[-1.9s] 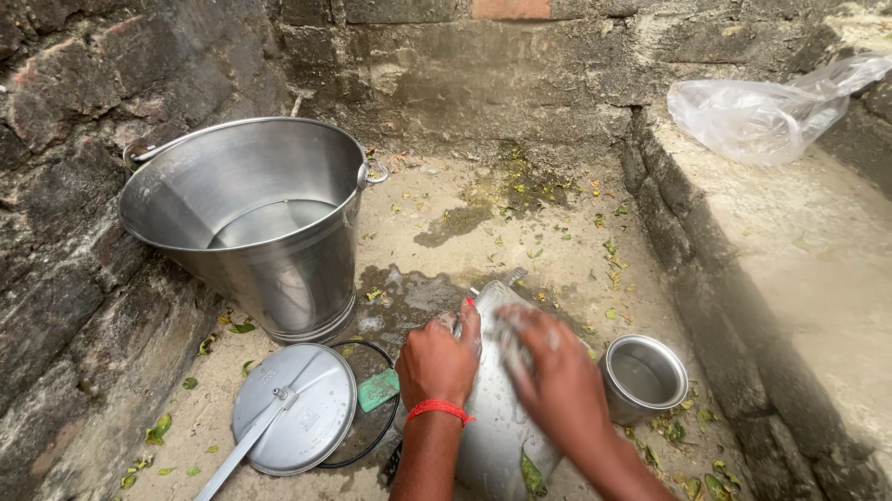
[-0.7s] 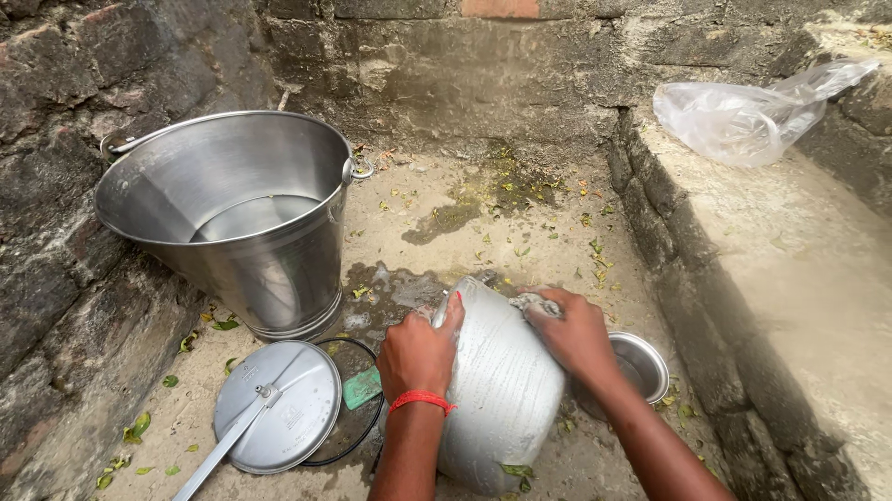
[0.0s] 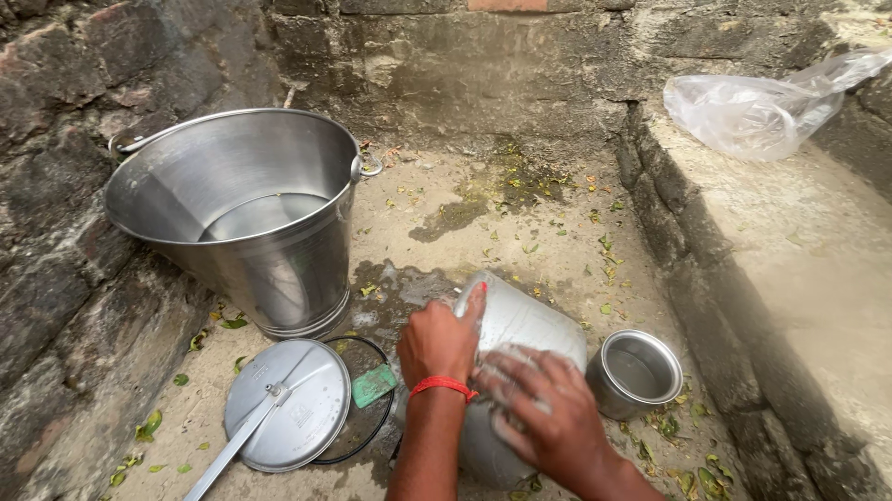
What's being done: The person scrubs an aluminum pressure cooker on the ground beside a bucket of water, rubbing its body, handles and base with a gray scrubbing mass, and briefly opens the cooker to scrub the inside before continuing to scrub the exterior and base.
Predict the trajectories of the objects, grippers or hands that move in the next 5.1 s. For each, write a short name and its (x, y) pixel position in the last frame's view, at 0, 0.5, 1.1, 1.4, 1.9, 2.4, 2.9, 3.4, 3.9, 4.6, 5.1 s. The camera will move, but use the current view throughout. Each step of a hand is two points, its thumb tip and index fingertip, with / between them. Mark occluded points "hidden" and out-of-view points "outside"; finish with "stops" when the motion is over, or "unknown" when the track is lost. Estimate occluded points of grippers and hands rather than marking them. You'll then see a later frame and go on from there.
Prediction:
aluminum pressure cooker: (509, 369) (500, 388) (492, 395) (474, 405) (475, 407) (478, 406) (476, 406) (463, 404) (475, 404) (463, 404) (467, 401)
gray scrubbing mass: (499, 381) (517, 295) (511, 292) (492, 320) (503, 318) (506, 319) (511, 316) (526, 342) (517, 335) (504, 325) (501, 326)
left hand: (480, 290)/(450, 327) (453, 300)/(440, 346) (444, 319)/(425, 330) (440, 292)/(422, 332) (455, 289)/(430, 337) (457, 292)/(431, 336) (450, 291)/(428, 345) (444, 290)/(419, 337) (450, 298)/(424, 334) (434, 297)/(415, 331) (447, 293)/(432, 324)
right hand: (497, 417)/(486, 382) (507, 300)/(513, 276) (507, 298)/(513, 279) (487, 327)/(483, 304) (497, 326)/(490, 296) (495, 323)/(499, 300) (501, 321)/(501, 298) (518, 348)/(514, 323) (563, 388)/(551, 394) (496, 329)/(506, 316) (496, 331)/(500, 316)

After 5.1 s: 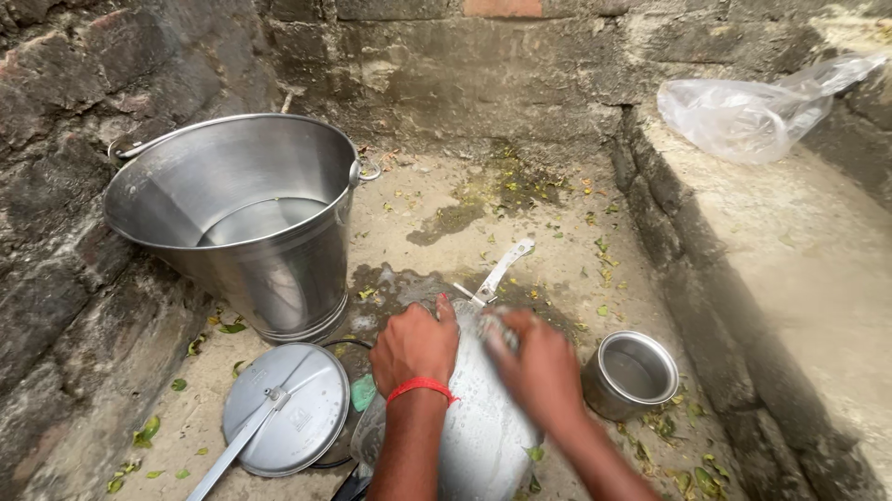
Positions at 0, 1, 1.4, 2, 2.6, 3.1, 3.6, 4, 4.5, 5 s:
gray scrubbing mass: (498, 331) (470, 361) (499, 318) (501, 319) (509, 328) (535, 347) (529, 344) (539, 367) (492, 329) (519, 318)
left hand: (444, 299)/(429, 330) (439, 293)/(430, 317) (437, 294)/(427, 319) (440, 293)/(433, 318) (447, 295)/(437, 318) (432, 304)/(422, 338) (412, 319)/(403, 349) (459, 308)/(436, 330) (451, 310)/(432, 336) (439, 310)/(422, 337)
right hand: (493, 336)/(497, 322) (467, 380)/(473, 338) (489, 316)/(497, 301) (491, 319)/(500, 302) (501, 336)/(513, 316) (524, 354)/(522, 336) (523, 353)/(525, 339) (520, 366)/(520, 347) (482, 330)/(481, 310) (518, 324)/(516, 292)

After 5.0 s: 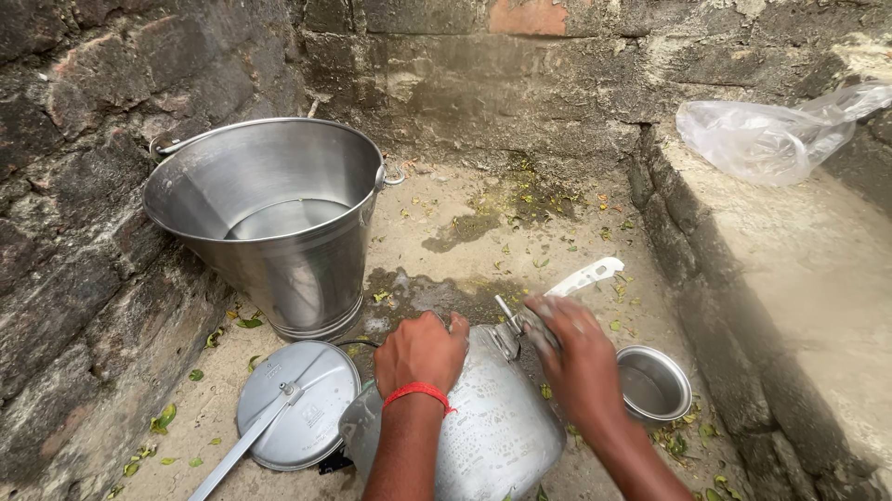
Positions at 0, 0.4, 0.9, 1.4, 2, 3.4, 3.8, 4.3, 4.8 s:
aluminum pressure cooker: (471, 420) (470, 424) (468, 421) (461, 423) (451, 417) (448, 422) (501, 416) (545, 416) (526, 404)
gray scrubbing mass: (535, 328) (524, 310) (522, 322) (527, 325) (546, 365) (522, 471) (619, 368) (594, 320) (570, 319)
left hand: (458, 316)/(439, 341) (460, 316)/(440, 342) (456, 315)/(434, 342) (445, 315)/(428, 345) (427, 308)/(413, 336) (412, 321)/(388, 353) (414, 338)/(406, 368) (429, 392)/(434, 424) (423, 385)/(437, 404)
right hand: (534, 334)/(533, 303) (517, 311)/(512, 283) (524, 332)/(512, 301) (511, 321)/(513, 299) (538, 317)/(528, 317) (539, 422)/(525, 429) (606, 359)/(616, 359) (582, 321)/(609, 308) (560, 321)/(586, 303)

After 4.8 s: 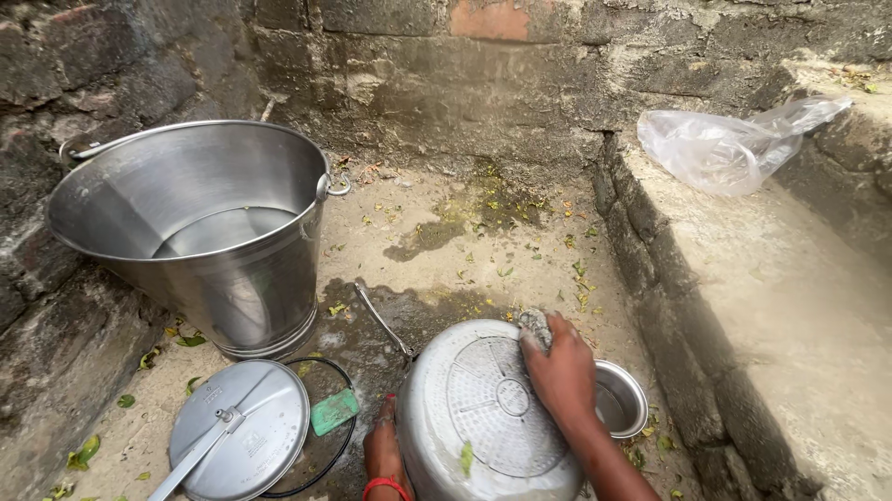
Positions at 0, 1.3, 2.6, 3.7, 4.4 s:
gray scrubbing mass: (535, 328) (478, 436) (416, 441) (441, 412) (508, 365)
left hand: (386, 400)/(403, 419) (412, 351)/(406, 351) (343, 364)/(403, 354) (408, 363)/(416, 387) (404, 360)/(409, 398)
right hand: (525, 332)/(552, 312) (473, 457)/(458, 416) (411, 468)/(390, 429) (442, 421)/(424, 386) (499, 366)/(505, 333)

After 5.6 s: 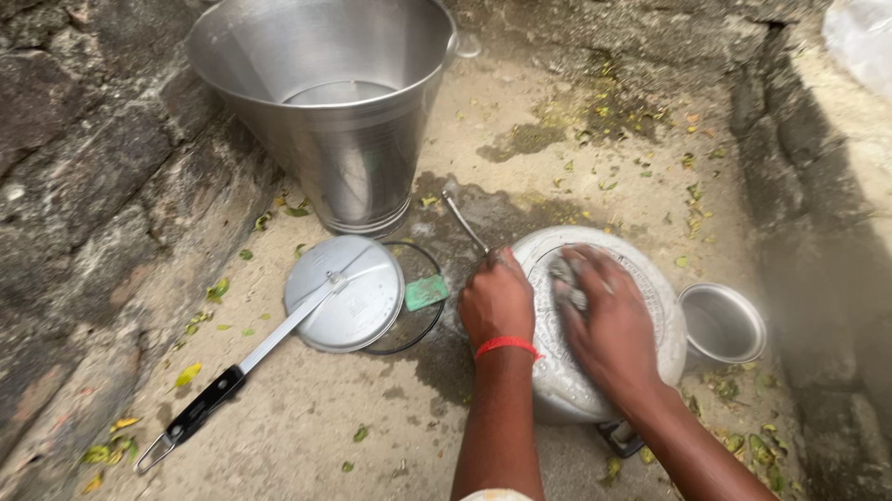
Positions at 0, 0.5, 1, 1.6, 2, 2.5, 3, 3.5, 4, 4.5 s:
gray scrubbing mass: (569, 284) (604, 243) (537, 260) (638, 269) (540, 282) (637, 281) (650, 275) (649, 286) (574, 262) (617, 311)
right hand: (558, 286)/(567, 249) (591, 237)/(596, 210) (528, 261)/(531, 223) (632, 278)/(645, 244) (536, 285)/(535, 242) (624, 281)/(646, 268) (635, 272)/(652, 259) (636, 278)/(650, 274) (557, 260)/(580, 239) (600, 306)/(619, 295)

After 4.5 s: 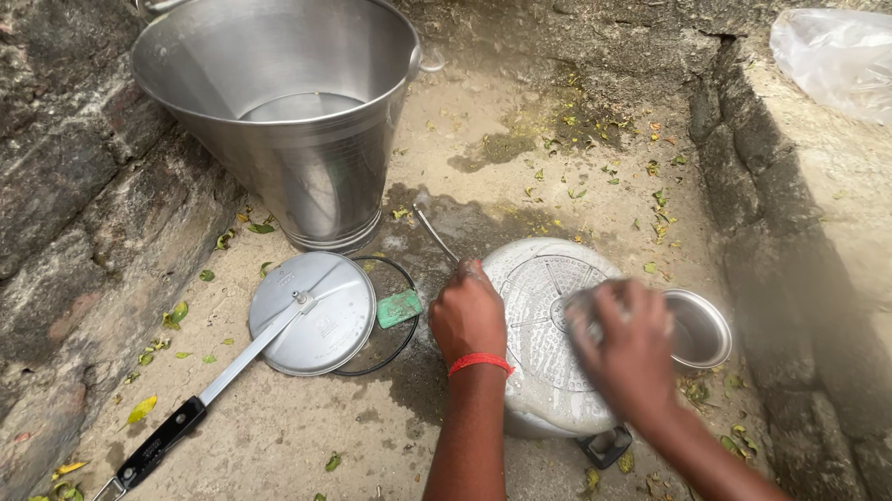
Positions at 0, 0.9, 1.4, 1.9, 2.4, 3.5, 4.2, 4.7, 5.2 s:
gray scrubbing mass: (587, 320) (555, 257) (508, 358) (493, 258) (573, 275) (572, 319) (600, 293) (528, 270) (588, 330)
left hand: (472, 265)/(471, 273) (457, 277)/(469, 280) (420, 279)/(462, 284) (428, 275)/(440, 280) (478, 270)/(466, 266) (487, 268)/(476, 265) stops
right hand: (571, 316)/(588, 303) (540, 263)/(552, 245) (489, 415)/(484, 352) (462, 271)/(484, 236) (561, 272)/(563, 246) (557, 322)/(562, 287) (585, 292)/(590, 261) (515, 278)/(516, 262) (573, 328)/(572, 302)

